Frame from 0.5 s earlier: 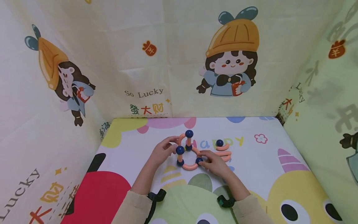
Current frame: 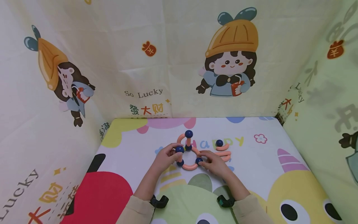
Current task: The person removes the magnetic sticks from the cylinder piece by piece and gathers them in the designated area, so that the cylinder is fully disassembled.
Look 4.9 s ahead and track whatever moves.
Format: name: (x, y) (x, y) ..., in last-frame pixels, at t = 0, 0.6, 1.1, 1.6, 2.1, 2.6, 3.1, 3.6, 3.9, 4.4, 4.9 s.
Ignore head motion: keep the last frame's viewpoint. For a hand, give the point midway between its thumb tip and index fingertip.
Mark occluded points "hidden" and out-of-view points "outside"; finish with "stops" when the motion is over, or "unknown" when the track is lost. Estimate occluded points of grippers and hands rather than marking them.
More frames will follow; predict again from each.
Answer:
dark blue magnetic ball: (180, 150) (179, 147) (176, 143) (164, 138) (163, 140) stops
left hand: (182, 150) (181, 147) (177, 142) (166, 138) (164, 140) (163, 141) (170, 149) (182, 160) stops

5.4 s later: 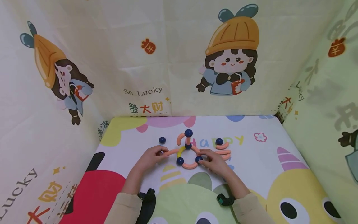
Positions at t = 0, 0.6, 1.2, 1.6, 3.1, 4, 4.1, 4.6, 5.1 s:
straight pink magnetic stick: (170, 152) (163, 148) (163, 148) (163, 148) hidden hidden hidden (167, 148) (167, 148)
curved pink magnetic stick: (180, 137) (180, 137) (180, 137) (180, 137) (180, 136) (178, 138) (177, 139) (173, 142) (165, 151)
left hand: (168, 156) (159, 150) (159, 149) (159, 149) (185, 136) (183, 134) (181, 134) (172, 137) (161, 148)

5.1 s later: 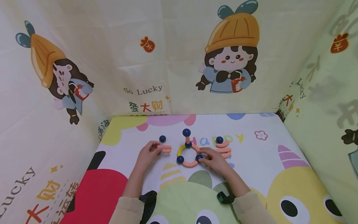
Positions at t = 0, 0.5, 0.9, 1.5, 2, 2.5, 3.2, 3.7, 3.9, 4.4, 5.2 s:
dark blue magnetic ball: (186, 133) (186, 133) (186, 133) (186, 133) (186, 133) (186, 133) (187, 130) (188, 130) (188, 130) (181, 127) (156, 133)
left hand: (161, 147) (160, 151) (160, 151) (159, 151) (160, 147) (180, 133) (190, 131) (190, 130) (190, 130) (183, 126) (157, 132)

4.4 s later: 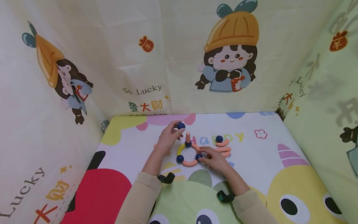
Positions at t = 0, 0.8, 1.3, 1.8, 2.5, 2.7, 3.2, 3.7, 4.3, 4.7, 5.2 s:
dark blue magnetic ball: (181, 126) (156, 132) (155, 138) stops
straight pink magnetic stick: (188, 138) (188, 138) (188, 138) (188, 138) (188, 138) (188, 138) (188, 137) (188, 137) (188, 135) (182, 136) (171, 145)
left hand: (183, 126) (157, 132) (154, 137) (156, 139) (172, 135) (180, 137) (189, 139) (190, 140) (189, 139) (181, 138) (168, 149)

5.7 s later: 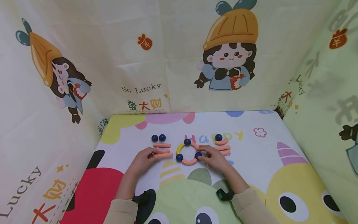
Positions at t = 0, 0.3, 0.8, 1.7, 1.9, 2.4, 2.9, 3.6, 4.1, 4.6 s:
curved pink magnetic stick: (190, 162) (190, 162) (190, 162) (190, 162) (190, 162) (190, 162) (190, 162) (192, 172) (192, 172) (191, 175)
left hand: (160, 157) (159, 157) (158, 155) (180, 157) (184, 159) stops
right hand: (197, 154) (197, 155) (198, 155) (198, 155) (198, 154) (197, 155) (197, 154) (197, 154) (196, 162) (192, 173)

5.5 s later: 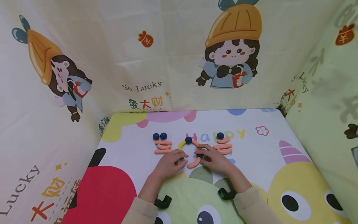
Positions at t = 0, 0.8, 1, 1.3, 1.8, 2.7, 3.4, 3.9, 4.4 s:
curved pink magnetic stick: (194, 164) (194, 165) (192, 166) (182, 164) (165, 160) hidden hidden hidden (164, 158)
dark blue magnetic ball: hidden (180, 155) (180, 155) (180, 155) (180, 155) (180, 155) (181, 155) (181, 153) (166, 138)
left hand: (188, 161) (192, 169) (189, 170) (179, 169) (162, 164) (168, 157) (183, 158) (183, 154) (165, 139)

